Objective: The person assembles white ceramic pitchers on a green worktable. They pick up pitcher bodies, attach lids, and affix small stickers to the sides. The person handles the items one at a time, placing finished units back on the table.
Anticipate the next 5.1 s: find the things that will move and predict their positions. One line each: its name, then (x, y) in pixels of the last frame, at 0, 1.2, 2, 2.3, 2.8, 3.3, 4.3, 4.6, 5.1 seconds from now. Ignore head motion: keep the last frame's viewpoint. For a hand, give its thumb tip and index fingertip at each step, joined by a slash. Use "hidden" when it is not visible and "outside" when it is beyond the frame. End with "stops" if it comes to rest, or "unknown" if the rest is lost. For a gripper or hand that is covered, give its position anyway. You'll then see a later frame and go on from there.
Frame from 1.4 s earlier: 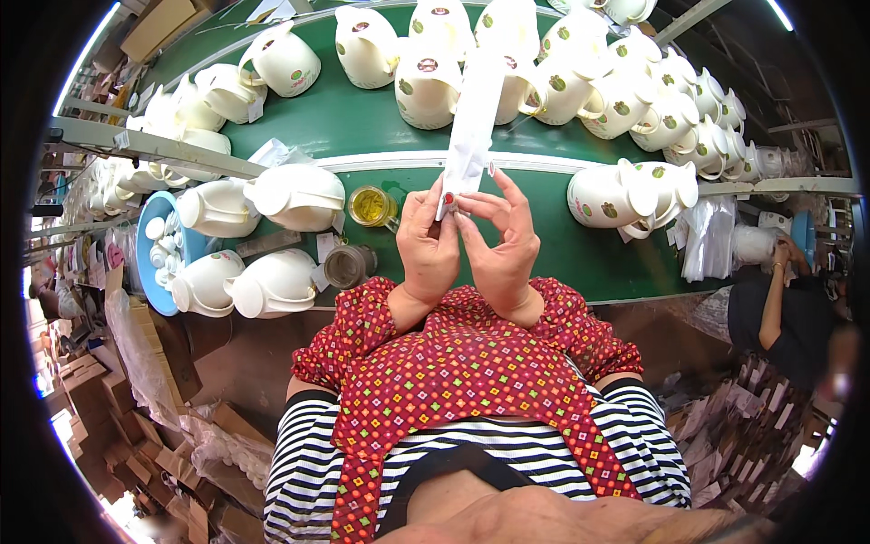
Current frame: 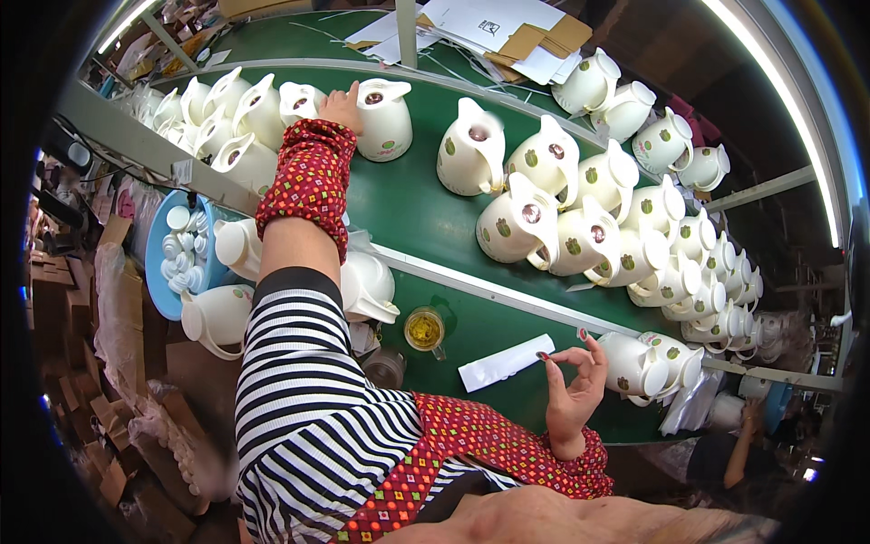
white pitcher: (382, 120) (390, 174) (466, 404) (456, 380) (449, 370) (446, 364) (436, 198) (451, 208) (457, 208)
white pitcher: (302, 106) (302, 106) (302, 106) (302, 106) (302, 106) (302, 106) (302, 106) (302, 106) (338, 129)
small red and green sticker: (541, 355) (554, 383) (521, 411) (513, 404) (502, 385) (499, 382) hidden hidden hidden
small red and green sticker: (582, 333) (599, 357) (570, 364) (554, 366) (542, 353) (551, 342) (552, 314) hidden hidden
left hand: (359, 132)/(354, 82) (396, 159)/(385, 145) (383, 335)/(399, 327) (380, 356)/(400, 345) (370, 369)/(388, 361) (372, 378)/(383, 355) (437, 208)/(434, 191) (439, 206)/(443, 176) (336, 139)/(328, 109)
right hand: (548, 365)/(584, 335) (563, 386)/(598, 359) (532, 412)/(562, 365) (519, 407)/(555, 366) (507, 389)/(543, 351) (502, 383)/(551, 344) (529, 348)/(554, 318) (544, 340)/(548, 334) (559, 317)/(551, 318)

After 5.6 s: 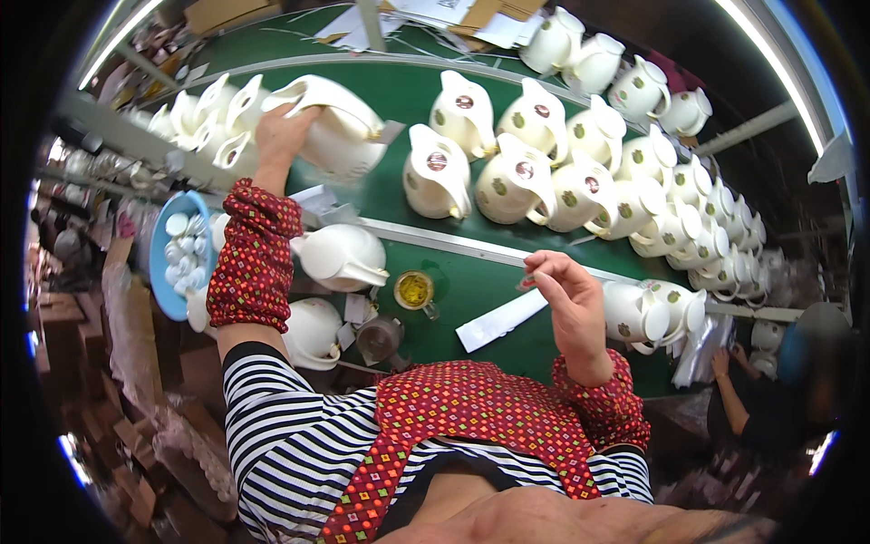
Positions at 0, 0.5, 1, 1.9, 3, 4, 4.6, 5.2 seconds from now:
white sticker sheet: (502, 320) (502, 320) (502, 320) (502, 320) (496, 321) (483, 356) (507, 346) (503, 343)
white pitcher: (333, 125) (446, 333) (446, 349) (361, 177) (422, 133) stops
left hand: (316, 107)/(299, 108) (447, 258)/(448, 273) (449, 272)/(450, 285) (342, 154)/(347, 139) (430, 256)/(438, 207) (464, 363)/(459, 349) (444, 355)/(455, 322) (486, 360)/(488, 354)
right hand: (537, 278)/(530, 277) (500, 398)/(502, 396) (476, 416)/(483, 402) (509, 347)/(533, 303) (504, 322)/(495, 308) (511, 377)/(514, 329) (515, 356)/(510, 337) (504, 367)/(511, 358)

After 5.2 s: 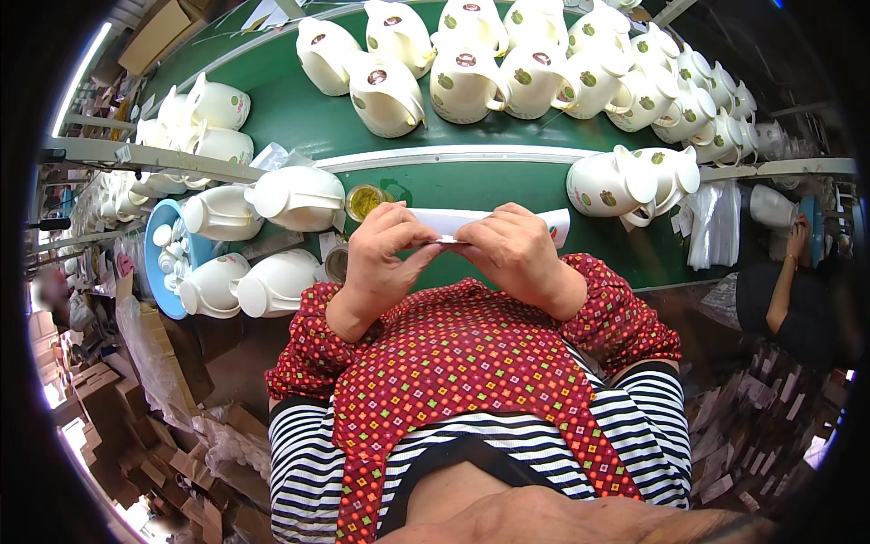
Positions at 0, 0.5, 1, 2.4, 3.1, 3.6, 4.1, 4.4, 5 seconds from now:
white sticker sheet: (455, 226) (446, 249) (440, 259) (467, 233) (487, 232) (479, 233) (476, 225) (482, 221) (493, 220)
small red and green sticker: hidden hidden hidden hidden hidden (449, 177) (460, 189) (478, 139) (487, 166)
small red and green sticker: hidden hidden hidden hidden hidden hidden hidden (460, 164) (475, 176)
left hand: (437, 247)/(434, 237) (421, 233)/(416, 233) (415, 238)/(412, 245) (385, 231)/(387, 229) (428, 216)/(434, 224) (423, 215)/(426, 223) (414, 200)/(424, 216) (411, 198)/(420, 213) (423, 189)/(443, 204)
right hand: (461, 251)/(464, 238) (477, 244)/(482, 220) (476, 251)/(486, 237) (546, 206)/(542, 216) (448, 227)/(444, 212) (460, 223)/(454, 180) (460, 232)/(466, 197) (476, 208)/(482, 155) (481, 215)/(484, 183)

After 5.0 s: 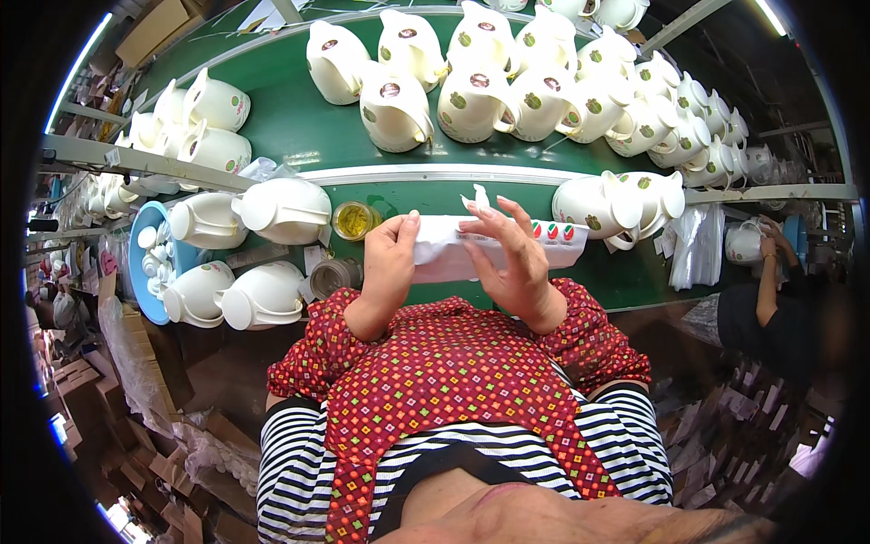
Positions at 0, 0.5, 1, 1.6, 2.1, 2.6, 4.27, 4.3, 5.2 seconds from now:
white sticker sheet: (483, 248) (487, 271) (480, 268) stops
white pitcher: (217, 150) (217, 150) (217, 150) (216, 155) (132, 181) (223, 337) (450, 284) (450, 283) (319, 99)
small red and green sticker: (480, 194) (521, 187) (506, 172) (474, 179) (445, 186) (393, 249) hidden hidden (531, 196)
small red and green sticker: (468, 204) (490, 204) (484, 191) (450, 193) (430, 205) (356, 278) (486, 263) (491, 256) (520, 209)
small red and green sticker: hidden (473, 250) (467, 237) (433, 243) (419, 258) hidden (465, 360) (465, 360) hidden
left hand: (413, 212)/(432, 227) (465, 228)/(453, 216) (122, 191)/(120, 191) (201, 165)/(204, 148) (139, 191)/(125, 184) (151, 297)/(180, 281) (412, 197)/(425, 214) (412, 196)/(425, 214) (323, 117)/(308, 99)
right hand: (471, 243)/(477, 213) (485, 252)/(521, 194) (481, 233)/(512, 174) (448, 241)/(470, 180) (432, 252)/(448, 189) (400, 364)/(396, 245) (463, 352)/(489, 286) (462, 345)/(493, 277) (489, 294)/(538, 204)

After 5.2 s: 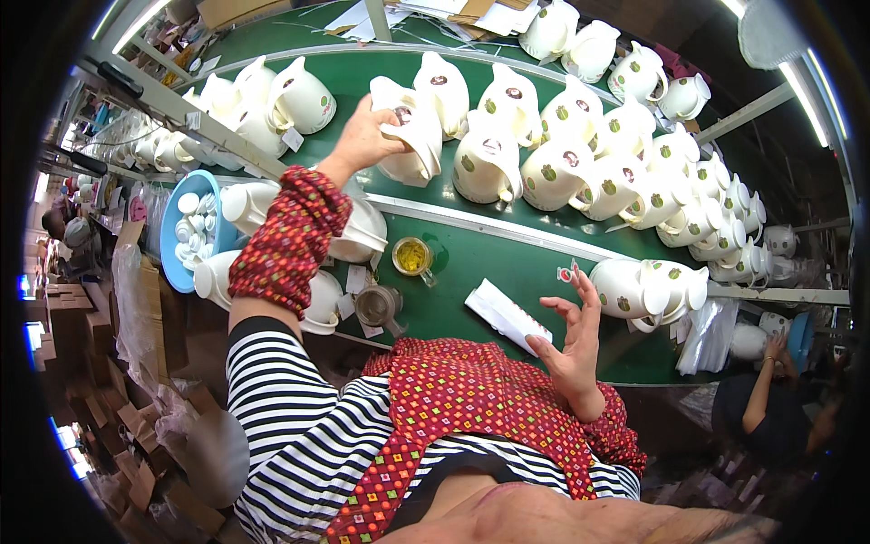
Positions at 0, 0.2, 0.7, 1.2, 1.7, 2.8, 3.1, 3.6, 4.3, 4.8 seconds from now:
white pitcher: (406, 132) (410, 149) (423, 154) stops
white pitcher: (302, 98) (302, 98) (301, 102) (341, 95) (369, 98) (343, 115) (366, 107) (463, 307) (472, 322) (473, 323)
small red and green sticker: (575, 267) (560, 253) (554, 228) (548, 215) (568, 249) (592, 257) (602, 260) (569, 283) (525, 311) (552, 273)
small red and green sticker: (564, 275) (550, 262) (527, 249) (525, 236) (547, 264) (545, 293) (557, 302) (534, 336) (502, 379) (489, 371)
left hand: (407, 149)/(396, 129) (415, 162)/(407, 144) (289, 102)/(262, 92) (311, 107)/(310, 76) (400, 103)/(392, 65) (343, 87)/(338, 74) (326, 65)/(328, 48) (478, 241)/(485, 246) (498, 257)/(503, 265) (495, 258)/(501, 268)
right hand: (525, 339)/(578, 273) (519, 323)/(565, 260) (520, 285)/(560, 231) (518, 273)/(552, 220) (533, 295)/(572, 254) (536, 327)/(577, 280) (568, 322)/(603, 260) (513, 441)/(528, 366) (501, 386)/(525, 317) (479, 371)/(547, 287)

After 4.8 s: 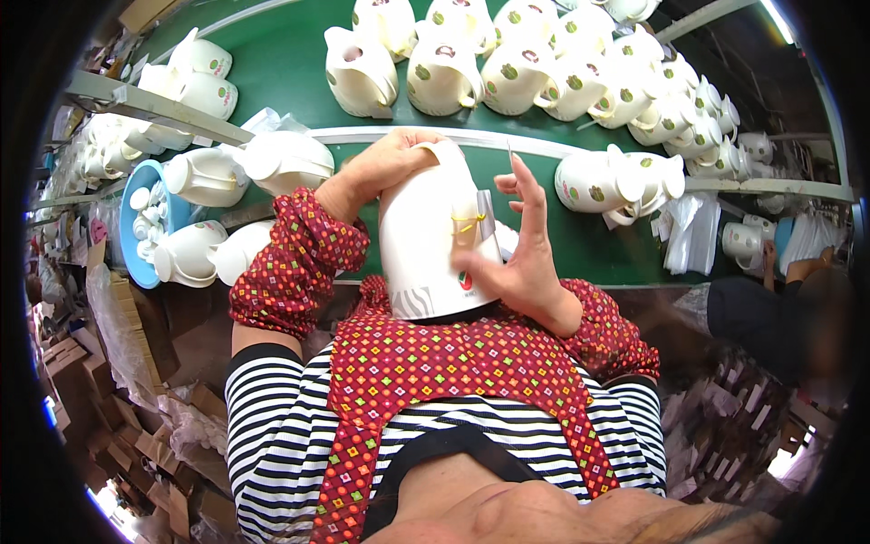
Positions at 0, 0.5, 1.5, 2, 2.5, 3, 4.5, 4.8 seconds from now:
white pitcher: (438, 231) (290, 27) (338, 33) stops
white pitcher: (207, 98) (207, 98) (207, 98) (207, 98) (213, 103) (118, 169) (397, 238) (395, 233)
small red and green sticker: (511, 150) (539, 163) hidden hidden hidden hidden (415, 285) (427, 280)
left hand: (447, 153)/(457, 164) (256, 4)/outside (211, 120)/(209, 129) (181, 120)/(183, 88) (220, 117)/(214, 96) (121, 156)/(114, 151) (380, 157)/(387, 180) (376, 153)/(386, 176)
right hand: (451, 277)/(509, 166) (496, 251)/(548, 171) (470, 198)/(488, 141) (417, 204)/(430, 158) (408, 200)/(418, 159) (396, 186)/(391, 154) (419, 297)/(420, 278) (403, 272)/(415, 202)

